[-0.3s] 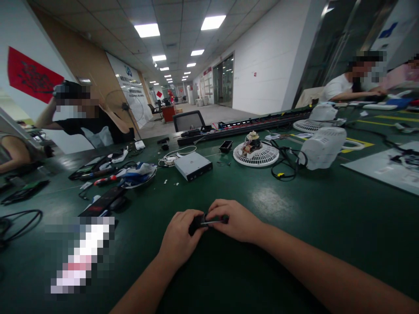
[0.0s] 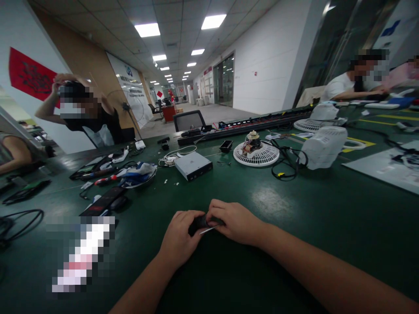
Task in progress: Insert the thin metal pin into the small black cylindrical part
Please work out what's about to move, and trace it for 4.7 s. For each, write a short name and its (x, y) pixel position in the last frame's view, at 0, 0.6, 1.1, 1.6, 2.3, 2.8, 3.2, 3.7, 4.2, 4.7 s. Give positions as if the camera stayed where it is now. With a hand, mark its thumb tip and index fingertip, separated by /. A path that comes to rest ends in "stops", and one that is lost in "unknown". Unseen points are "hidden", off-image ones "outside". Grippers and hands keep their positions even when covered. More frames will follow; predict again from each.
small black cylindrical part: (198, 224) (200, 223) (193, 214) (193, 217) (192, 213) (195, 223) (195, 224) (196, 225) (195, 222) (190, 217)
thin metal pin tool with dark handle: (215, 227) (216, 222) (214, 209) (216, 213) (213, 216) (218, 218) (219, 220) (218, 217) (220, 208) (221, 198)
left hand: (205, 229)/(205, 218) (204, 228)/(205, 215) (197, 219)/(195, 208) (198, 221)/(195, 211) (195, 219)/(194, 210) (198, 225)/(198, 219) (199, 226)/(200, 219) (200, 227)/(202, 220) (198, 224)/(201, 216) (193, 220)/(194, 210)
right hand: (213, 224)/(207, 223) (214, 226)/(205, 224) (208, 217)/(196, 215) (210, 220)/(199, 219) (210, 223)/(199, 207) (216, 220)/(209, 219) (217, 222)/(212, 222) (217, 221)/(212, 221) (219, 212)/(219, 210) (222, 200)/(219, 194)

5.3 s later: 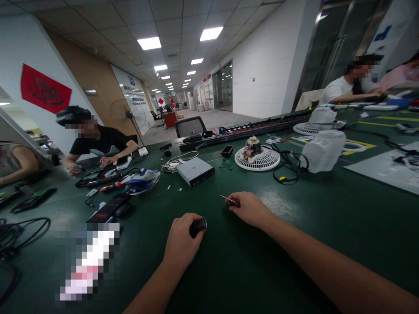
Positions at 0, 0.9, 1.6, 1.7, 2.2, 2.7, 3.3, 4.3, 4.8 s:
small black cylindrical part: (198, 227) (202, 234) (198, 226) (196, 225) (200, 228) (203, 230) (201, 229) (205, 231) (204, 226)
thin metal pin tool with dark handle: (230, 201) (218, 219) (218, 212) (219, 213) (219, 220) (221, 220) (220, 223) (222, 228) (221, 219)
left hand: (202, 231)/(202, 221) (207, 237)/(209, 228) (202, 229)/(201, 225) (200, 228)/(199, 225) (202, 231)/(201, 229) (205, 233)/(204, 231) (202, 232)/(203, 230) (207, 235)/(210, 227) (203, 230)/(209, 220)
right hand: (231, 208)/(226, 204) (212, 232)/(213, 229) (217, 217)/(215, 214) (220, 218)/(218, 216) (219, 223)/(215, 221) (223, 222)/(219, 222) (221, 224)/(218, 224) (223, 227)/(222, 229) (222, 221)/(224, 222)

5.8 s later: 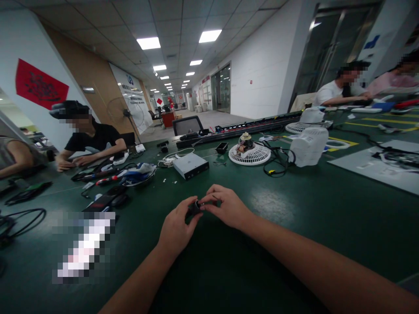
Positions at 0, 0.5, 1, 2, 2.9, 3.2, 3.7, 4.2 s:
small black cylindrical part: (193, 208) (192, 209) (196, 214) (189, 210) (193, 213) (198, 212) (202, 215) (201, 216)
thin metal pin tool with dark handle: (211, 201) (212, 200) (214, 198) (209, 203) (211, 205) (215, 204) (218, 205) (218, 209)
left hand: (199, 214)/(197, 198) (199, 216)/(195, 199) (200, 221)/(199, 206) (195, 214)/(191, 198) (194, 217)/(198, 204) (198, 216)/(204, 203) (202, 220)/(208, 206) (201, 221)/(207, 207)
right hand: (203, 207)/(199, 205) (202, 207)/(195, 201) (204, 213)/(204, 207) (213, 203)/(210, 203) (215, 206)/(212, 208) (216, 206)/(212, 208) (220, 206)/(217, 208) (220, 210)/(218, 213)

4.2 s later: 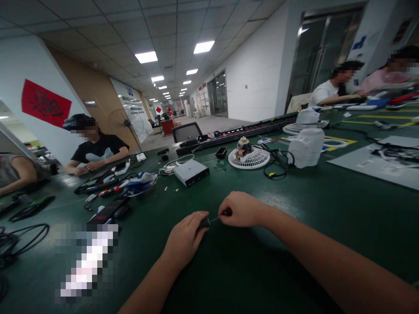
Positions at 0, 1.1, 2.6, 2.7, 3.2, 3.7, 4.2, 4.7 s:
small black cylindrical part: (204, 224) (193, 219) (191, 218) (193, 219) (197, 222) (190, 217) (198, 219) (199, 220)
thin metal pin tool with dark handle: (221, 215) (217, 223) (212, 209) (213, 208) (215, 215) (214, 212) (209, 209) (208, 209)
left hand: (204, 229)/(209, 214) (196, 223)/(195, 209) (194, 220)/(194, 212) (195, 221)/(196, 213) (197, 225)/(202, 217) (193, 219)/(192, 209) (201, 224)/(202, 212) (203, 226)/(204, 211)
right hand: (223, 217)/(220, 220) (220, 237)/(219, 229) (214, 210)/(210, 211) (215, 210)/(211, 211) (217, 216)/(213, 217) (214, 215)/(217, 214) (208, 215)/(206, 214) (206, 218)/(207, 214)

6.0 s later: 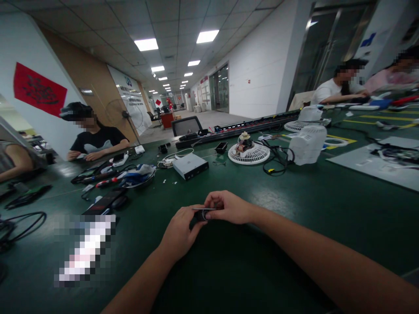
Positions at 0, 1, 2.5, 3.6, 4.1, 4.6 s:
small black cylindrical part: (199, 216) (199, 219) (186, 210) (193, 214) (194, 215) (187, 209)
left hand: (203, 222)/(205, 210) (204, 225)/(206, 212) (191, 212)/(189, 205) (197, 217)/(197, 207) (197, 217)/(199, 207) (192, 211)/(190, 201)
right hand: (206, 219)/(205, 211) (204, 219)/(204, 213) (211, 205)/(208, 206) (212, 209)/(210, 210) (213, 210)/(211, 211) (206, 217)/(207, 208)

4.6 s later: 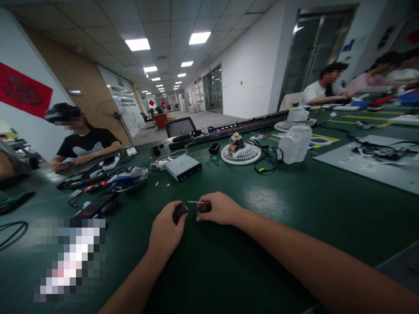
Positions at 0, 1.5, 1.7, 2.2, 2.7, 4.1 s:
small black cylindrical part: (179, 211) (185, 215) (181, 214) (184, 216) (184, 215) (187, 217)
thin metal pin tool with dark handle: (201, 202) (203, 198) (203, 205) (202, 207) (204, 207) (205, 213)
left hand: (184, 213)/(183, 203) (188, 218)/(189, 208) (186, 216)/(186, 207) (189, 219)/(190, 208) stops
right hand: (199, 219)/(200, 210) (205, 202)/(202, 201) (204, 208)/(202, 207) (204, 210)/(201, 210) (205, 209)/(203, 210) (205, 214)/(203, 214)

